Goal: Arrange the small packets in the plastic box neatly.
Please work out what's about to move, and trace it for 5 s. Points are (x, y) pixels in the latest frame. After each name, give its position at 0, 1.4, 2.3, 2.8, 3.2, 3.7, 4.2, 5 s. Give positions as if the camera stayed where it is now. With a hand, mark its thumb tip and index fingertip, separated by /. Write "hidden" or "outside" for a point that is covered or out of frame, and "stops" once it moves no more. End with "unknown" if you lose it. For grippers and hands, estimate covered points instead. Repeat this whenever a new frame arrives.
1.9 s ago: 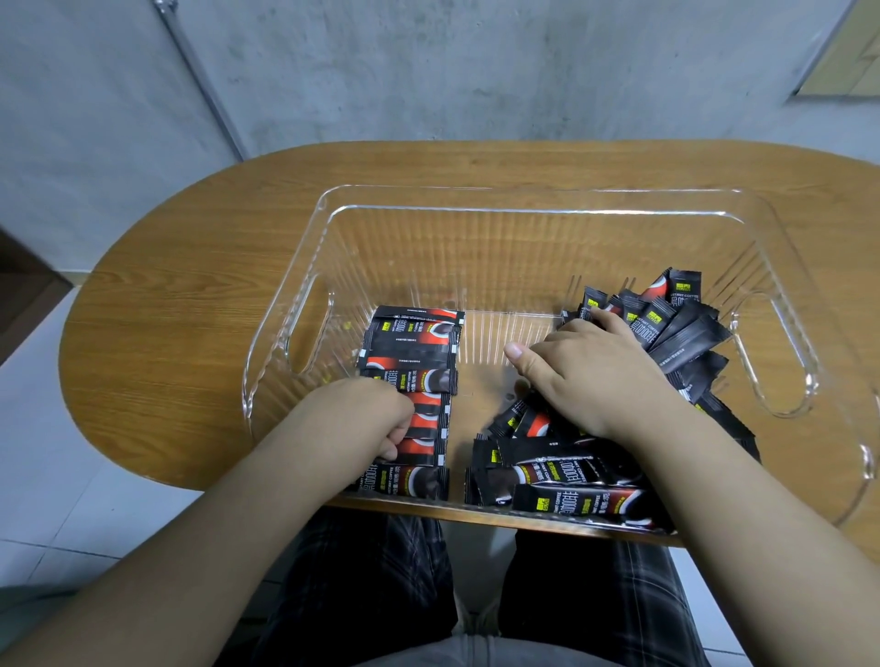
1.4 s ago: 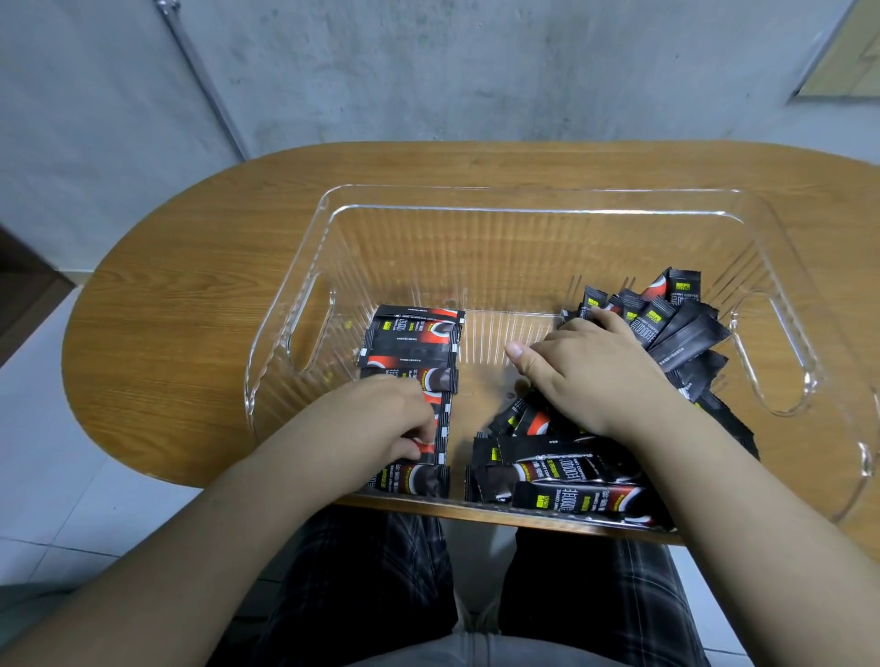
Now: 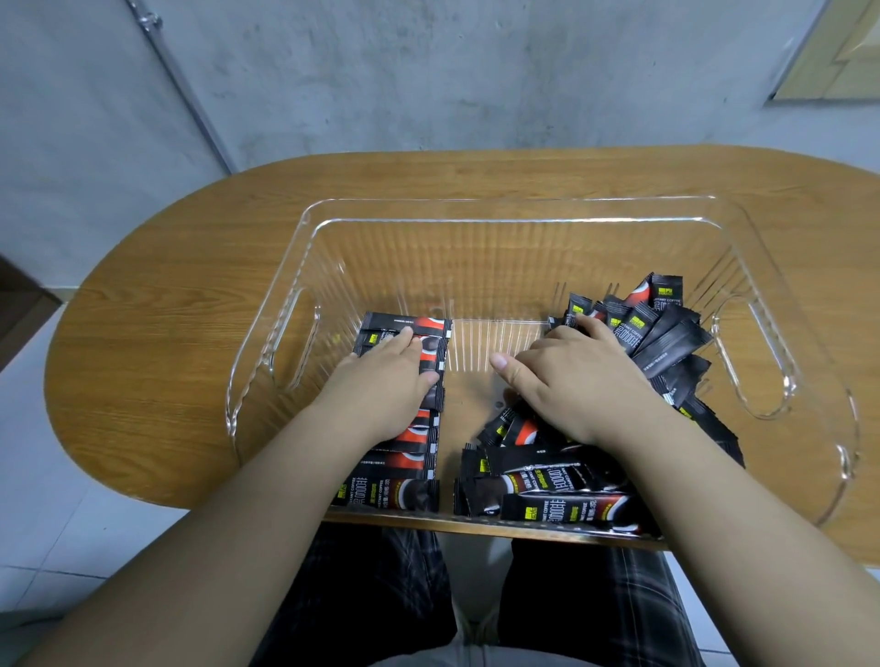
black and red coffee sachet: (389, 492) (389, 492) (389, 492) (389, 492) (389, 492) (389, 492) (410, 495) (497, 365)
black sachet with coffee cup print: hidden hidden (395, 399) (413, 392) (414, 392) (395, 393) (395, 393) (405, 391)
left hand: (433, 365)/(419, 327) (434, 404)/(421, 355) (413, 436)/(418, 393) (420, 412)/(416, 382) (417, 406)/(413, 372) (408, 470)/(416, 445) (410, 500)/(407, 480) (446, 356)/(453, 342)

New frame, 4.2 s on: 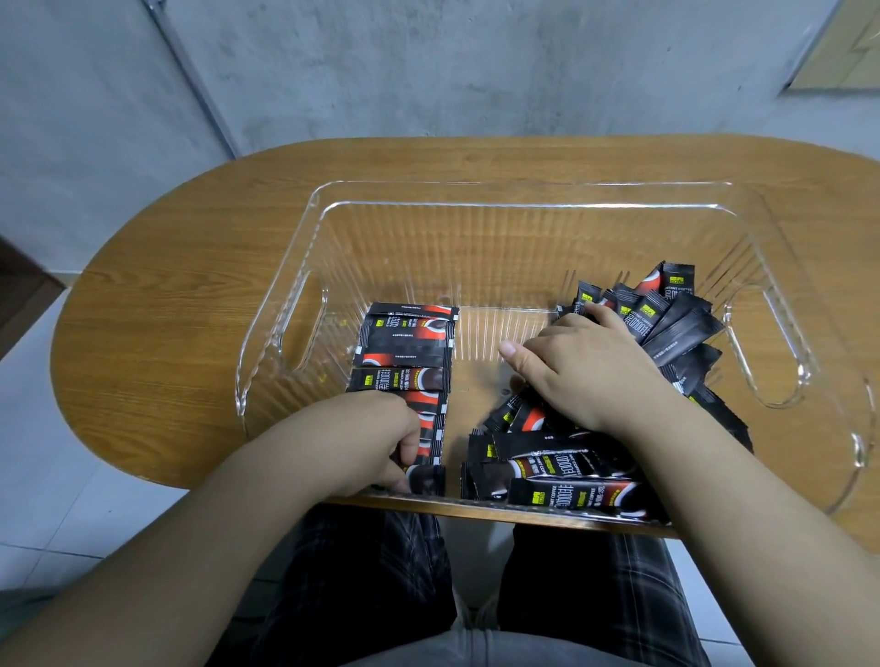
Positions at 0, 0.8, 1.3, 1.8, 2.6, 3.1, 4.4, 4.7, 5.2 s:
black and red coffee sachet: (417, 479) (505, 352) stops
black sachet with coffee cup print: (401, 378) (412, 377) (419, 376) (417, 385) hidden hidden hidden (426, 391) (413, 392)
left hand: (416, 484)/(413, 465) (454, 342)/(461, 328) (399, 401)/(428, 371) (412, 406)/(429, 365) (434, 370)/(423, 322) (436, 368)/(424, 327) (435, 361)/(426, 305) (408, 421)/(429, 370) (400, 422)/(425, 379)

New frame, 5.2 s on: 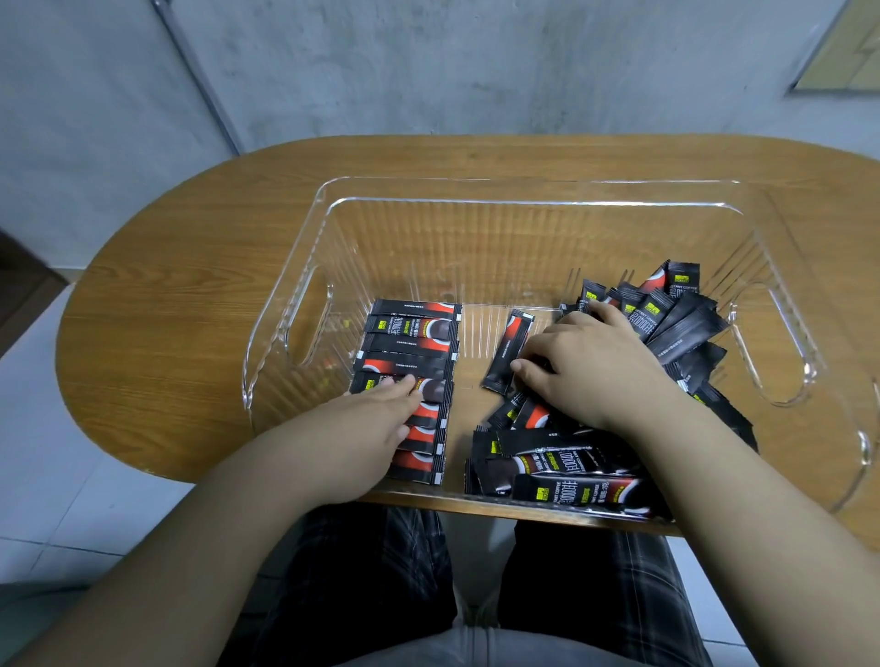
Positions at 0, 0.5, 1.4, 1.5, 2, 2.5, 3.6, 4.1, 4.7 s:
black and red coffee sachet: (507, 351) (507, 351) (507, 351) (507, 351) (507, 351) (526, 329) (445, 316) (443, 312) (439, 304)
black and red coffee sachet: (533, 415) (527, 413) (451, 292) (452, 291) (452, 298) (458, 283) stops
black sachet with coffee cup print: (417, 388) (422, 381) (435, 366) stops
left hand: (403, 418)/(429, 376) (507, 392)/(498, 402) (396, 302)/(412, 300) (388, 294)/(410, 288) (395, 306)/(411, 307) (505, 349)/(497, 342) (405, 322)/(421, 320) (455, 332)/(458, 330) (549, 447)/(536, 432)
right hand: (509, 354)/(523, 359) (529, 345)/(531, 359) (522, 328)/(532, 344) (520, 331)/(532, 345) (518, 332)/(533, 351) (519, 335)/(525, 346) (512, 342)/(526, 356) (524, 350)/(526, 355) (527, 340)/(527, 352)

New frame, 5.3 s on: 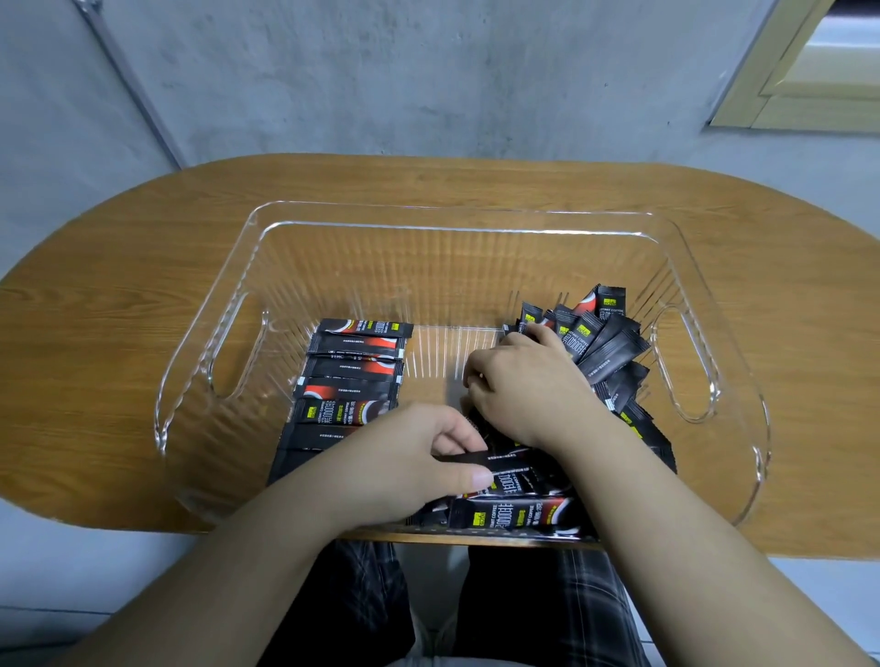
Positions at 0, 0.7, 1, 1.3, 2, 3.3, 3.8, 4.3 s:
black and red coffee sachet: (481, 459) (460, 446) (439, 444) (425, 431) (440, 324) (453, 353) stops
black sachet with coffee cup print: (502, 483) (456, 477) (427, 476) (409, 468) (454, 354) (369, 375) (370, 369) (383, 369)
left hand: (496, 474)/(497, 453) (444, 452)/(456, 430) (418, 449)/(435, 417) (394, 433)/(413, 413) (423, 325)/(421, 300) (325, 347)/(338, 334) (307, 388)/(322, 373) (350, 382)/(378, 365)
right hand: (467, 369)/(472, 375) (451, 385)/(463, 395) (447, 394)/(466, 401) (447, 396)/(468, 400) (444, 400)/(463, 397) (449, 387)/(462, 365) stops

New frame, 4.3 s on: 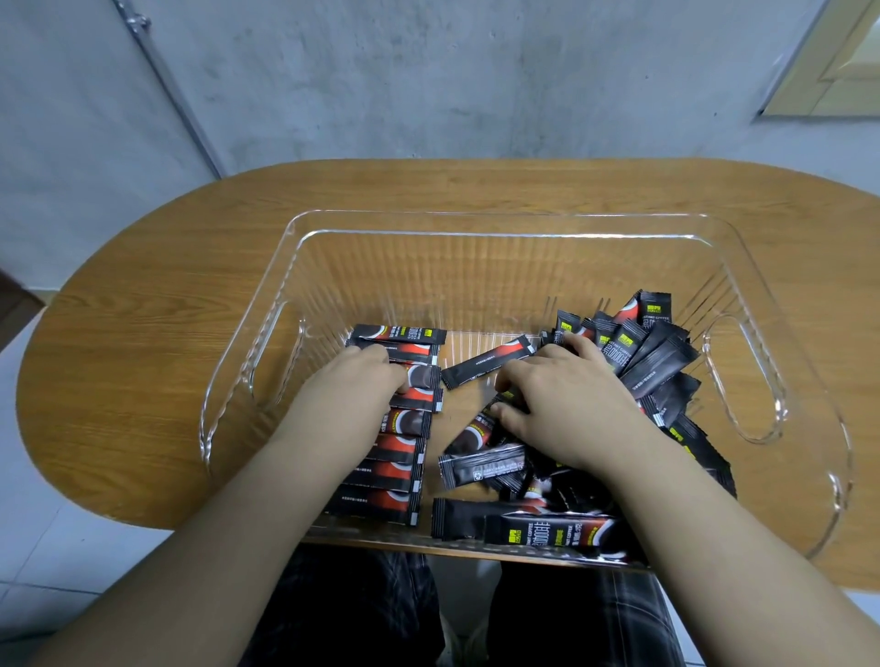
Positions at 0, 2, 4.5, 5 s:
black and red coffee sachet: (487, 362) (503, 354) (419, 394) (419, 394)
black sachet with coffee cup print: (417, 377) (370, 369) hidden (404, 312)
black sachet with coffee cup print: (478, 428) (492, 405) (420, 430) (420, 430)
left hand: (384, 389)/(411, 372) (493, 367)/(487, 340) unknown
right hand: (484, 392)/(497, 376) (495, 390)/(507, 395) stops

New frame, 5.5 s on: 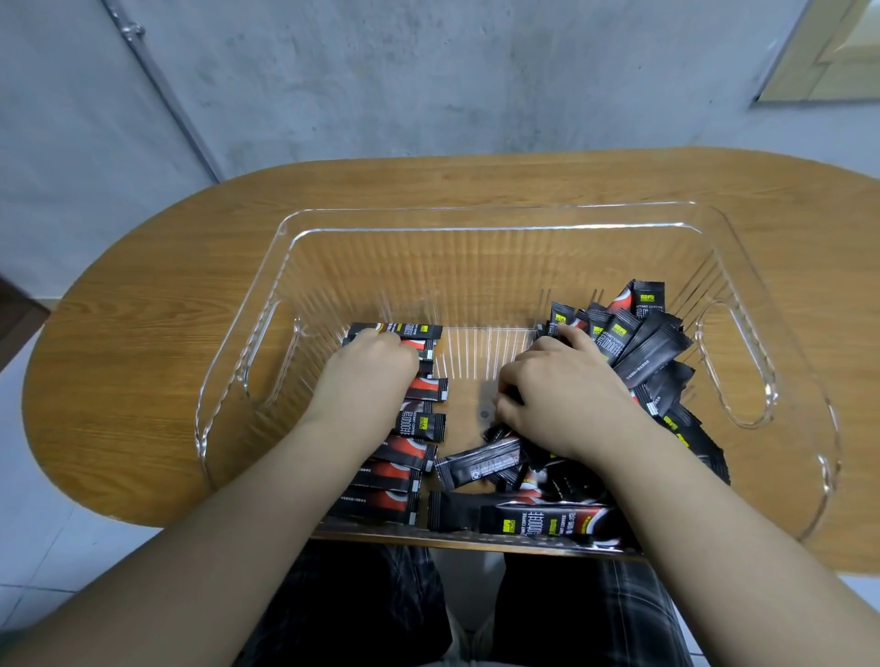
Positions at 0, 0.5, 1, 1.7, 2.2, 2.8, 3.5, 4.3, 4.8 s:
black and red coffee sachet: (424, 389) (431, 389) (393, 390) stops
black sachet with coffee cup print: (419, 367) (397, 369) (370, 371) stops
black sachet with coffee cup print: (417, 425) (417, 425) (417, 425) (411, 419) (407, 415) (402, 410) stops
glossy black coffee sachet: (478, 463) (478, 463) (478, 463) (478, 463) (478, 463) (478, 463) (478, 463) (430, 442) (409, 448)
left hand: (380, 367)/(398, 369) (419, 391)/(470, 379) (419, 422)/(425, 393) (395, 391)/(407, 383) (425, 410)/(449, 397) (389, 441)/(400, 412) (393, 433)/(420, 389) (413, 426)/(422, 423) unknown

